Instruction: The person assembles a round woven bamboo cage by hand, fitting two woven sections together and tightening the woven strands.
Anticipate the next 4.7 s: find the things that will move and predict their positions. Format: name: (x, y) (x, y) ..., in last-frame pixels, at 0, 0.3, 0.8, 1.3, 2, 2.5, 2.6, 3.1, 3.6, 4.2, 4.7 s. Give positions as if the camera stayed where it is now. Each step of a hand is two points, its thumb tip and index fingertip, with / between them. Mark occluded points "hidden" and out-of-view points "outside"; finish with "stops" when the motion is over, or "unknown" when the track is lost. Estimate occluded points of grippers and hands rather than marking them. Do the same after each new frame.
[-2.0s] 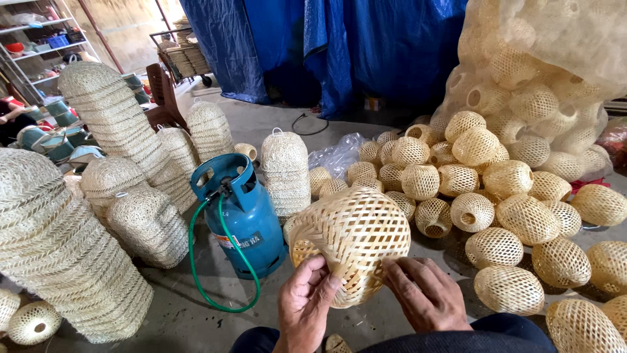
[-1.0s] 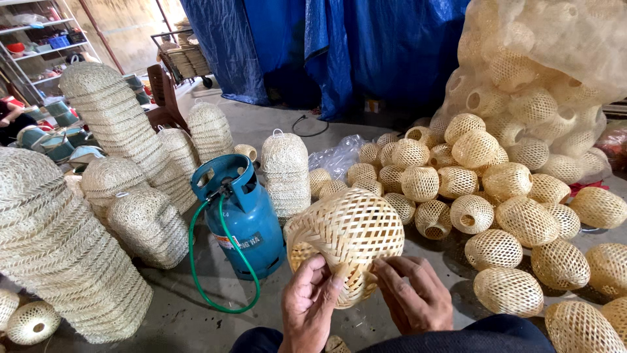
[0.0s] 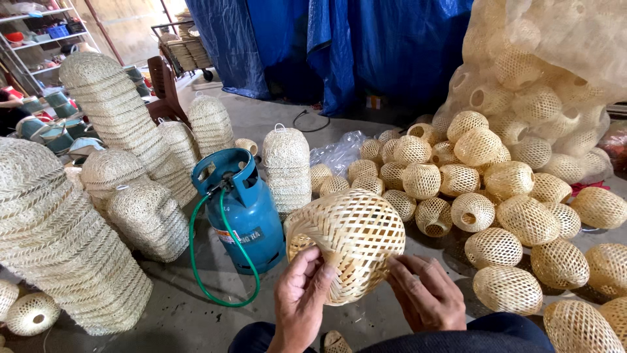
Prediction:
round woven bamboo cage: (346, 244) (346, 244) (347, 247) (338, 236) (336, 241) (339, 236) (334, 231) (324, 219) (315, 215) (302, 220) (303, 224)
left hand: (329, 267)/(332, 248) (330, 268)/(334, 249) (332, 269)/(336, 251) (335, 272)/(336, 249) (340, 272)/(341, 254) (342, 278)/(340, 252) (342, 278)/(339, 252) (347, 284)/(346, 272) (337, 277)/(331, 267) (333, 277)/(328, 268) (341, 281)/(333, 275)
right hand: (388, 279)/(390, 259) (381, 286)/(384, 264) (378, 287)/(375, 270) (372, 284)/(377, 266) (371, 287)/(371, 268) (375, 283)/(374, 262) (377, 287)/(377, 263) (370, 280)/(372, 275) (359, 275)/(364, 280) (355, 279)/(355, 266) (357, 282)/(361, 277)

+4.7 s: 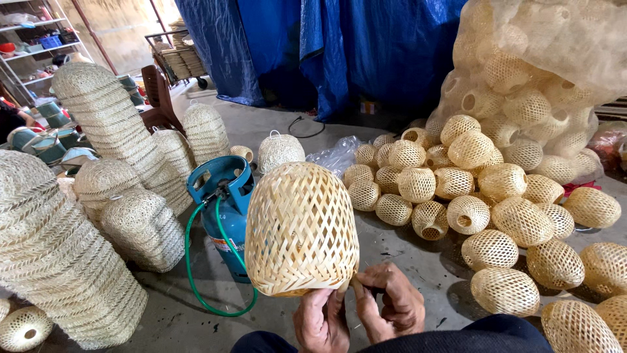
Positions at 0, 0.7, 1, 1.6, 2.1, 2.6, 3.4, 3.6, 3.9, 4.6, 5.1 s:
round woven bamboo cage: (301, 229) (301, 234) (304, 233) (299, 232) (301, 234) (304, 233) (302, 238) (302, 237) (300, 237) (322, 230) (320, 231)
left hand: (341, 287)/(332, 281) (326, 282)/(317, 265) (324, 282)/(313, 265) (328, 283)/(318, 265) (326, 284)/(316, 268) (323, 285)/(313, 269) (323, 286)/(314, 266) (321, 285)/(312, 266) (326, 286)/(307, 265) (332, 289)/(306, 260) (334, 298)/(313, 264)
right hand: (356, 287)/(360, 282) (357, 291)/(360, 278) (353, 298)/(359, 271) (359, 279)/(354, 280) (355, 285)/(355, 277) (345, 304)/(351, 272) (346, 302)/(345, 272) (347, 302)/(344, 273) (347, 304)/(339, 273) (352, 287)/(350, 270) (355, 298)/(352, 271)

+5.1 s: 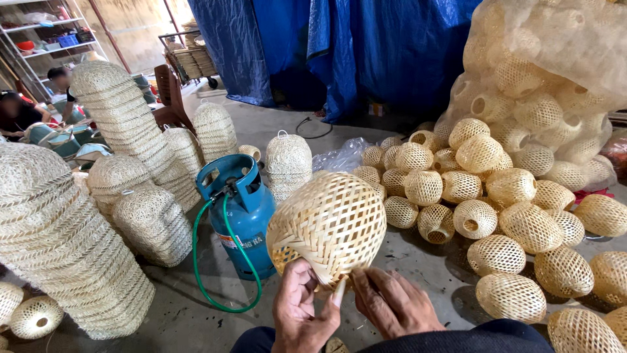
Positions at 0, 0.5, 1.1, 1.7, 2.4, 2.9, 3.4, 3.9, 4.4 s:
round woven bamboo cage: (327, 228) (335, 228) (335, 226) (343, 236) (340, 233) (340, 242) (332, 243) (332, 243) (337, 242)
left hand: (339, 295)/(319, 260) (342, 299)/(326, 266) (347, 289)/(329, 263) (334, 286)/(325, 246) (342, 292)/(327, 248) (333, 287)/(330, 253) (327, 275)/(327, 259) (321, 268)/(322, 251) (331, 275)/(323, 250)
right hand: (360, 296)/(358, 268) (361, 294)/(363, 273) (363, 289)/(364, 274) (369, 283)/(374, 261) (370, 293)/(369, 269) (369, 302)/(367, 271) (362, 301)/(362, 269) (342, 319)/(350, 272) (359, 305)/(375, 267)

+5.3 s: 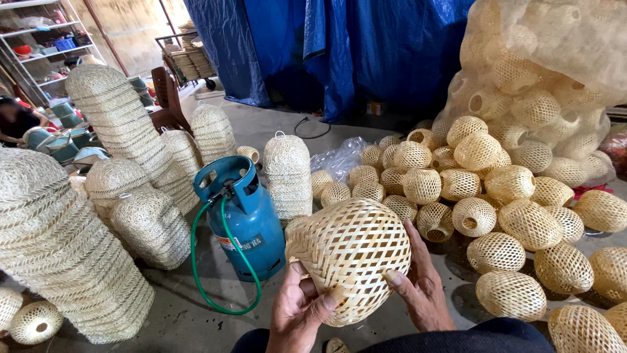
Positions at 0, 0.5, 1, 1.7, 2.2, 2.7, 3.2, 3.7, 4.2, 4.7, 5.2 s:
left hand: (335, 293)/(324, 253) (330, 290)/(323, 256) (333, 293)/(325, 257) (327, 292)/(320, 257) (328, 291)/(324, 260) (330, 293)/(326, 259) (334, 289)/(328, 254) (337, 286)/(331, 252) (336, 286)/(331, 250) (335, 280)/(332, 247) (337, 285)/(329, 247)
right hand: (392, 271)/(410, 226) (380, 284)/(391, 252) (368, 289)/(366, 272) (374, 290)/(362, 267) (372, 293)/(365, 270) (367, 289)/(366, 272) (373, 290)/(370, 268) (371, 289)/(368, 270) (371, 287)/(369, 270) (371, 285)/(369, 263) (374, 278)/(374, 266)

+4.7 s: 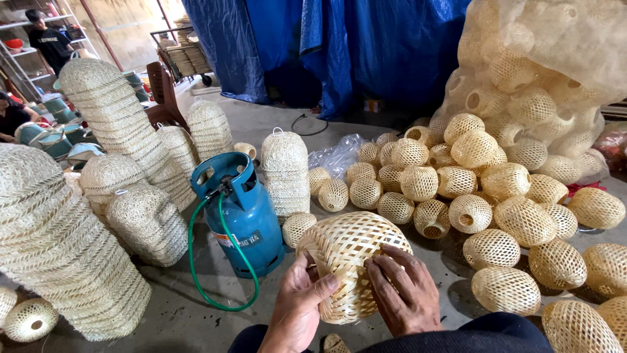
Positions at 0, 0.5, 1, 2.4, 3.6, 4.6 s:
round woven bamboo cage: (354, 265) (350, 253) (344, 248) (345, 246) (349, 249) (343, 240)
right hand: (370, 281)/(368, 259) (373, 273)/(374, 262) (383, 285)/(376, 259) (385, 290)/(375, 269) (377, 289)/(376, 271) (368, 293)/(373, 272)

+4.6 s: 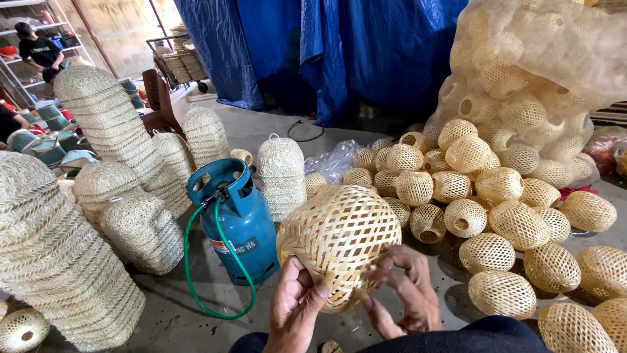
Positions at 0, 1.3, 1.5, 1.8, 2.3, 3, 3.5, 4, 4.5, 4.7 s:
round woven bamboo cage: (339, 246) (337, 253) (338, 254) (337, 253) (332, 249) (343, 255) (346, 259) (351, 261) stops
left hand: (325, 282)/(322, 253) (314, 276)/(316, 247) (311, 274)/(315, 248) (314, 279)/(317, 251) (317, 283)/(318, 259) (305, 272)/(311, 248) (325, 280)/(317, 252) (314, 265)/(320, 265) (325, 266)/(337, 257) (327, 266)/(337, 255)
right hand: (364, 298)/(369, 277) (342, 309)/(347, 271) (340, 312)/(345, 273) (351, 294)/(367, 266) (347, 301)/(357, 269) (355, 302)/(379, 258) (378, 288)/(411, 231) (383, 276)/(401, 239) (390, 270)/(393, 241) (391, 268)/(392, 243)

